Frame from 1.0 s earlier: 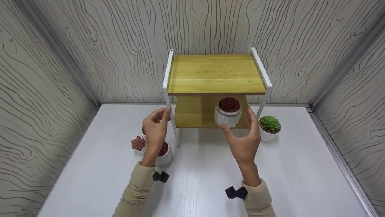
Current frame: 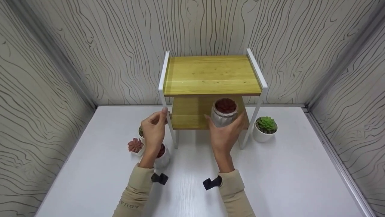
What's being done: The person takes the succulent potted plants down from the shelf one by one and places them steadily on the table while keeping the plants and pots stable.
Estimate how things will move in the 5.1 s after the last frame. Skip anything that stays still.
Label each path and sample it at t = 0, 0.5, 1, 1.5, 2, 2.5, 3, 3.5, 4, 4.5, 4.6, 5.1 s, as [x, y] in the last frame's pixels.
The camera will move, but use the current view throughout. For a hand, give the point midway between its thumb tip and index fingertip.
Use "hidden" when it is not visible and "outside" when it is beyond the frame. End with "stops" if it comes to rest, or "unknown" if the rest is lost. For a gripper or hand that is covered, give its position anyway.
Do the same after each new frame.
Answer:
dark red succulent in white scalloped pot: [224, 113] [225, 113] [225, 113] [224, 112] [224, 112] [224, 115] [226, 120] [229, 124] [235, 129] [241, 134] [243, 135] [251, 139]
right hand: [229, 118] [229, 114] [229, 113] [229, 112] [228, 113] [229, 116] [230, 120] [232, 124] [238, 129] [245, 136] [245, 137] [253, 141]

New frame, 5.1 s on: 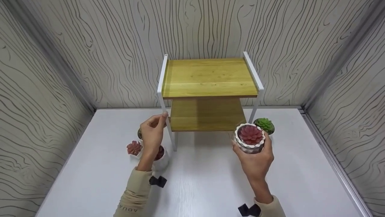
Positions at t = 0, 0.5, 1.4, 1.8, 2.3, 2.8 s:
dark red succulent in white scalloped pot: [248, 140] [256, 144] [264, 153] [263, 155] stops
right hand: [251, 142] [258, 146] [267, 155] stops

